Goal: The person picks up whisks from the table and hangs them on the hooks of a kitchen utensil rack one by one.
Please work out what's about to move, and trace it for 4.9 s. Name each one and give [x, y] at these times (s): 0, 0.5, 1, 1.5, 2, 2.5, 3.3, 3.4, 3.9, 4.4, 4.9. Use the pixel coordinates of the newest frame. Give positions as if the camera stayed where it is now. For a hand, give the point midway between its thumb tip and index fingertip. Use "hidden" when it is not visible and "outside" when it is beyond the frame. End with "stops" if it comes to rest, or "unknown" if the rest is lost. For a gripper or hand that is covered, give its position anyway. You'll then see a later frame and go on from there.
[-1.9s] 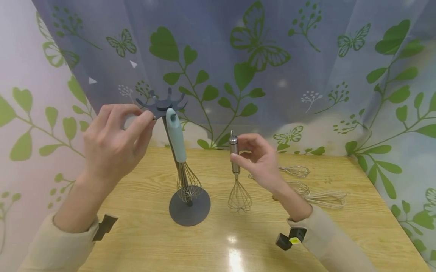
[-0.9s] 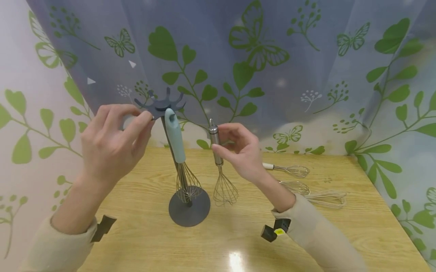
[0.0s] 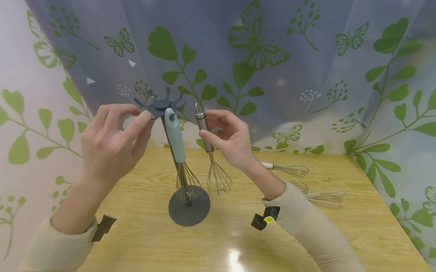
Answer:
steel whisk with thick handle: [210, 151] [206, 146] [202, 147] [200, 148] [200, 150] [198, 150] [194, 147] [194, 147] [191, 148] stops
right hand: [205, 125] [201, 120] [196, 122] [193, 123] [193, 126] [192, 127] [189, 127] [189, 127] [189, 127] [189, 125] [188, 117]

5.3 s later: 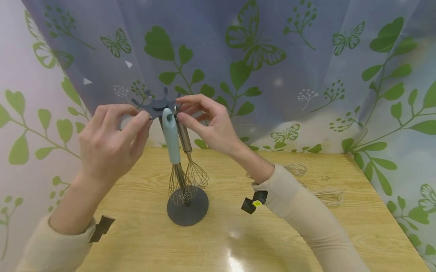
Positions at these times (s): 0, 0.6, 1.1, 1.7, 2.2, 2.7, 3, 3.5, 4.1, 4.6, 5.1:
steel whisk with thick handle: [187, 150] [188, 150] [189, 150] [190, 152] [193, 153] [194, 154] [196, 156] [197, 156] [198, 158] stops
dark gray utensil rack: [177, 165] [177, 165] [178, 166] [180, 166] [184, 165] [185, 164] [187, 164] [190, 163] [191, 164] stops
left hand: [149, 117] [152, 118] [152, 118] [152, 119] [153, 117] [153, 115] [154, 116] [156, 114] [158, 113] stops
right hand: [182, 112] [181, 111] [182, 111] [183, 112] [186, 113] [188, 114] [189, 115] [190, 115] [192, 117] stops

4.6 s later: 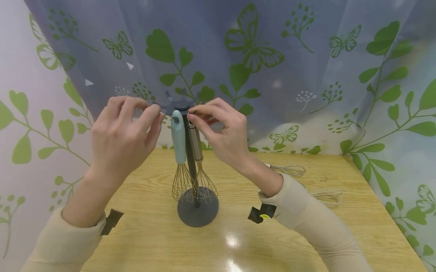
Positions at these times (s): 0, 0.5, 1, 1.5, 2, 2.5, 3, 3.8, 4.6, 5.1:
right hand: [192, 116] [193, 118] [205, 124] [220, 136] [230, 146] [237, 150] [249, 158] [267, 166] [274, 175] [275, 179]

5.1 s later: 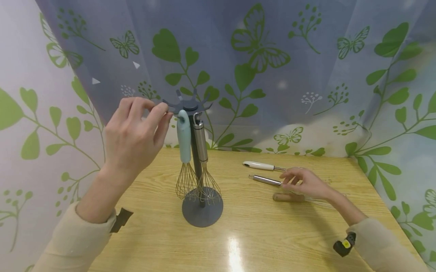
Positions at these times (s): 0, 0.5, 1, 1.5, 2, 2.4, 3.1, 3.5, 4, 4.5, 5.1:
right hand: [279, 180] [279, 185] [278, 189] [279, 189] [278, 191] [278, 194] [278, 198] [278, 199] [279, 195] [279, 191] [279, 188]

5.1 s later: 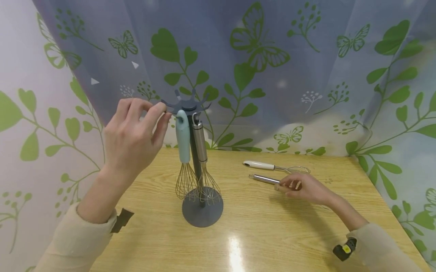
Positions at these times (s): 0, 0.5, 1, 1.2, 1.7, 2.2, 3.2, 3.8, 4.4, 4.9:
wooden-handled whisk: [305, 196] [303, 195] [301, 194] [300, 194] [298, 194] [295, 192] [286, 188] [277, 186] [268, 185] [261, 183]
right hand: [280, 188] [279, 184] [278, 182] [279, 180] [278, 178] [277, 175] [273, 170] [269, 167] [264, 165] [258, 163]

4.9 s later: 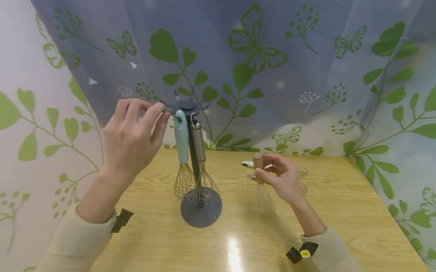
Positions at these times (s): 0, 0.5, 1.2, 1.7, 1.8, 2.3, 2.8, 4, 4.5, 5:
wooden-handled whisk: [260, 183] [258, 181] [253, 177] [249, 172] [248, 171] [243, 166] [237, 163] [228, 147] [224, 142] [221, 139]
right hand: [257, 163] [255, 161] [250, 157] [247, 152] [247, 151] [243, 147] [236, 143] [229, 127] [226, 120] [224, 117]

